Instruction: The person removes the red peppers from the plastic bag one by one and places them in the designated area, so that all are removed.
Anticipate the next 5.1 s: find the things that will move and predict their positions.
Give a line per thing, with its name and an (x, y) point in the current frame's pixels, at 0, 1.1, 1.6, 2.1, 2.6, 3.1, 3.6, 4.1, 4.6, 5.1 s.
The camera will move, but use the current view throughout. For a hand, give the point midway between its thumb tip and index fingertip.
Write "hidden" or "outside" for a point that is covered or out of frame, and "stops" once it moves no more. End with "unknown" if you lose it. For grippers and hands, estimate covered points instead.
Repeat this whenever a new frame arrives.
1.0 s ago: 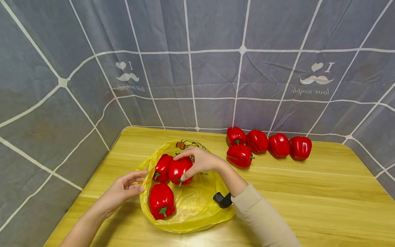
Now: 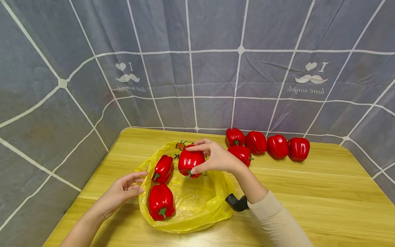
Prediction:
red bell pepper: (191, 162) (217, 155) (226, 154) (238, 152) (250, 151) (260, 157) (264, 163) (264, 166) stops
right hand: (187, 160) (215, 153) (224, 152) (237, 151) (249, 150) (259, 154) (264, 161) (263, 163) (262, 161) (262, 160)

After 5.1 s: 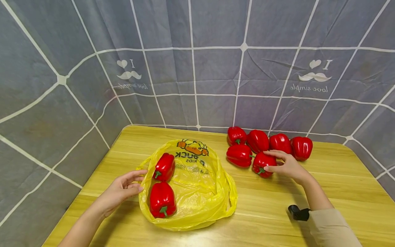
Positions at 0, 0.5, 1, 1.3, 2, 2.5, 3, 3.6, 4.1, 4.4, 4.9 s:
right hand: (264, 160) (265, 157) (260, 152) (249, 150) (209, 150) (183, 158) (166, 173) (163, 188) (162, 193) (163, 194) (161, 197)

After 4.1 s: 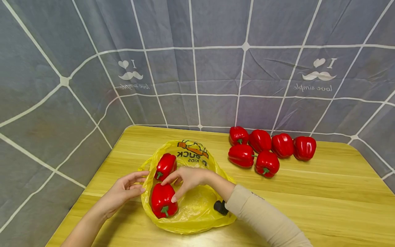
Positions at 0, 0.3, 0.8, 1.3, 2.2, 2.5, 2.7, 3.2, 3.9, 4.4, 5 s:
red bell pepper: (164, 201) (164, 201) (164, 202) (164, 202) (167, 191) (167, 186) (168, 183) (173, 176) (186, 165) (196, 160) (218, 158)
right hand: (165, 194) (165, 195) (164, 197) (163, 197) (164, 185) (166, 180) (167, 177) (174, 171) (186, 162) (197, 158) (220, 155)

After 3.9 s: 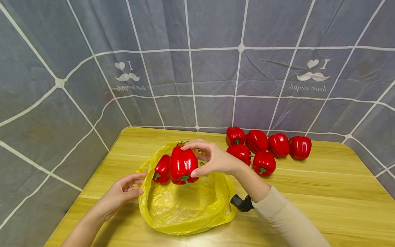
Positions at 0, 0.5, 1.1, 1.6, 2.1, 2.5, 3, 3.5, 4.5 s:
red bell pepper: (184, 165) (193, 160) (215, 158) (237, 153) (256, 151) (268, 153) (285, 156) (291, 163) (286, 166)
right hand: (184, 162) (194, 158) (218, 155) (241, 150) (259, 149) (273, 149) (289, 154) (296, 160) (290, 163)

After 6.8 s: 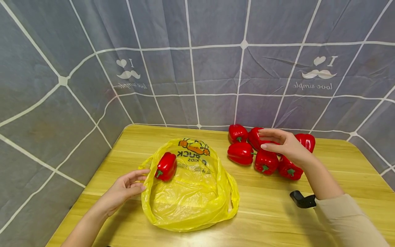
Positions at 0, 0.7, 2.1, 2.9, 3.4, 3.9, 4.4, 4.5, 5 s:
right hand: (259, 139) (228, 139) (185, 153) (166, 161) (164, 164) stops

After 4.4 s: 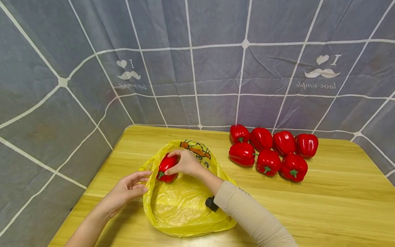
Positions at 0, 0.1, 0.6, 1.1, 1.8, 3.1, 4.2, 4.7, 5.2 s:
red bell pepper: (168, 168) (168, 168) (170, 168) (171, 169) (172, 164) (188, 145) (215, 140) (228, 137) (245, 134)
right hand: (164, 166) (164, 165) (166, 165) (168, 168) (171, 163) (191, 146) (219, 140) (233, 137) (249, 135)

